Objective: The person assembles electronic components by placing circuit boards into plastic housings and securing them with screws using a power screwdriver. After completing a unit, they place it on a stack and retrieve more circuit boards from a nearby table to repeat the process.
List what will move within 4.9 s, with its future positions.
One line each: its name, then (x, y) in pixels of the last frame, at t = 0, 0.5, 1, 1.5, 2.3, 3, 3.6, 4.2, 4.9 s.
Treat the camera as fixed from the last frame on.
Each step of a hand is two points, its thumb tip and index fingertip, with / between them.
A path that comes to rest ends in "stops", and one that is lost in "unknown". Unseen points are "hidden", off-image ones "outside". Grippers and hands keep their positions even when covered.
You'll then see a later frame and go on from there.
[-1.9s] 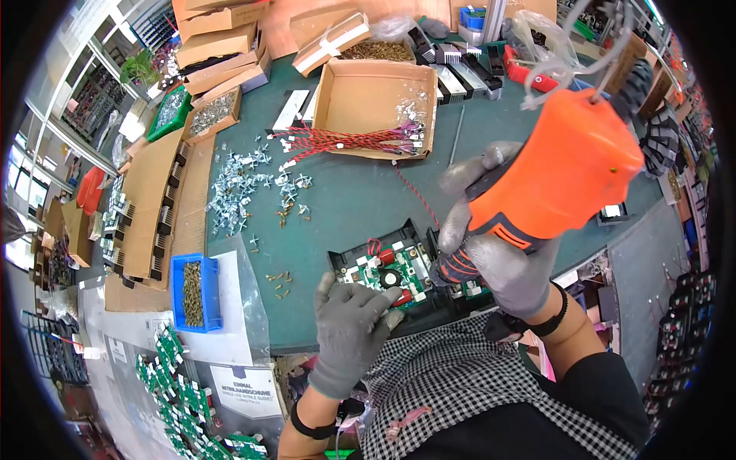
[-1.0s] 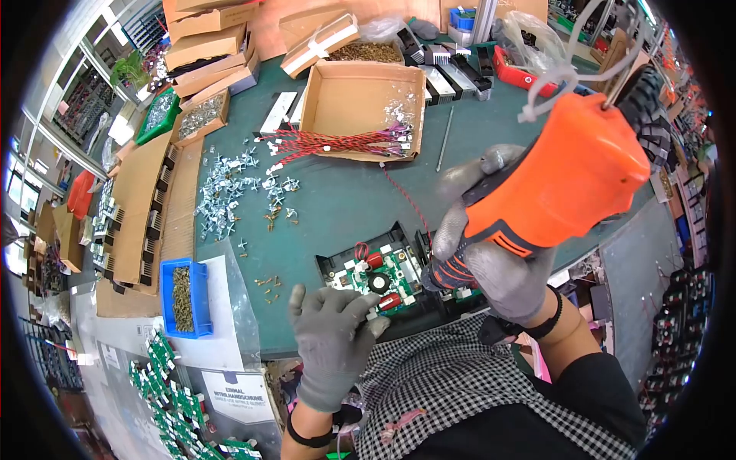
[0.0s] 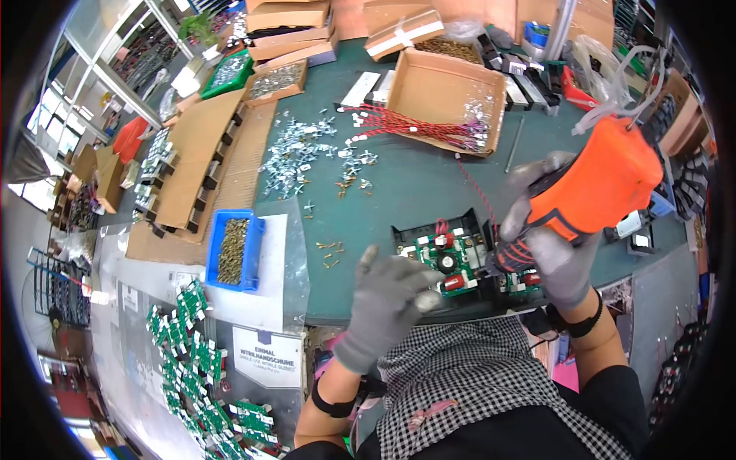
orange power screwdriver: (587, 195) (623, 171) (644, 165) (669, 165) (678, 162) (631, 195) (580, 203) (576, 206) hidden
red and black twisted wire with white connector: hidden hidden hidden hidden (371, 29) (412, 232) (348, 214) (348, 227) (341, 230)
left hand: (432, 293)/(431, 276) (378, 253)/(367, 240) (447, 269)/(440, 243) (447, 162)/(456, 142) (366, 5)/(368, 5) (403, 255)/(414, 248) (409, 242)/(405, 247) (419, 232)/(413, 234) (415, 246)/(414, 239)
right hand: (528, 231)/(542, 162) (617, 229)/(595, 100) (642, 226)/(623, 88) (647, 196)/(632, 115) (661, 196)/(639, 127) (585, 235)/(579, 129) (514, 262)/(521, 158) (487, 257)/(518, 160) unknown

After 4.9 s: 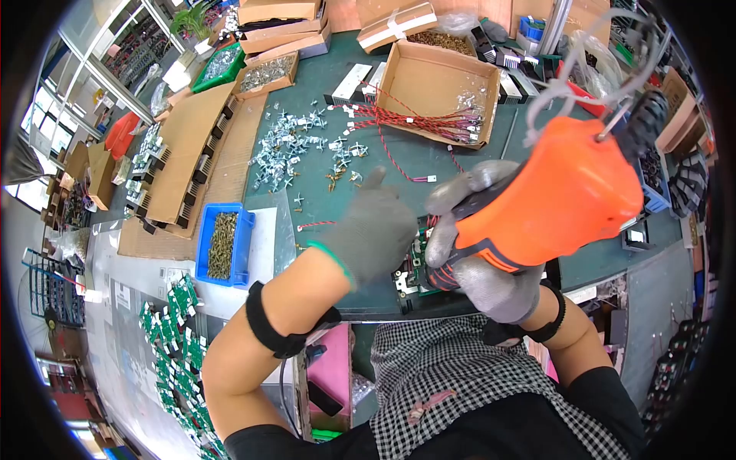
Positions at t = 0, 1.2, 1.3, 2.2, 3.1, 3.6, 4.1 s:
orange power screwdriver: hidden (587, 179) (585, 177) (592, 197) (595, 201) (608, 215) (566, 201)
red and black twisted wire with white connector: (330, 223) (306, 234) (305, 238) hidden hidden hidden (302, 225)
left hand: (406, 239)/(405, 232) (404, 275)/(405, 271) (401, 279)/(405, 269) (400, 275)/(402, 272) (401, 271)/(402, 271) (397, 262)/(400, 264) (405, 255)/(405, 254)

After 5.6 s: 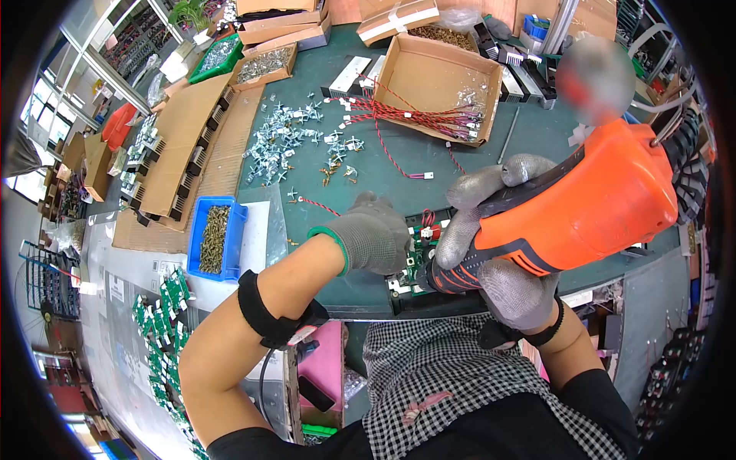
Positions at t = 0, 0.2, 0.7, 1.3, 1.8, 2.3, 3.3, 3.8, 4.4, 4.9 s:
orange power screwdriver: (569, 209) (567, 209) (488, 186) (440, 193) (400, 215) (390, 216) (632, 183) (591, 178) (628, 181) (630, 219)
red and black twisted wire with white connector: (328, 208) (326, 208) (328, 212) (315, 237) stops
black plastic housing with green circuit board: (425, 256) (425, 256) hidden hidden hidden hidden (445, 264) (447, 256) (457, 261) (492, 246)
left hand: (392, 256)/(390, 254) (408, 257)/(399, 245) (428, 247)/(424, 224) (398, 316)/(418, 257) (398, 299)/(404, 242) (394, 315)/(399, 260) (399, 317)/(408, 272) (398, 320)/(409, 274) (403, 320)/(408, 270) (489, 324)/(510, 254)
right hand: (488, 262)/(476, 180) (465, 257)/(466, 190) (401, 249)/(430, 177) (383, 269)/(401, 188) (369, 282)/(381, 203) (360, 299)/(383, 203) (534, 242)/(572, 146) (512, 220)/(542, 145) (568, 220)/(582, 150) (563, 241)/(594, 187)

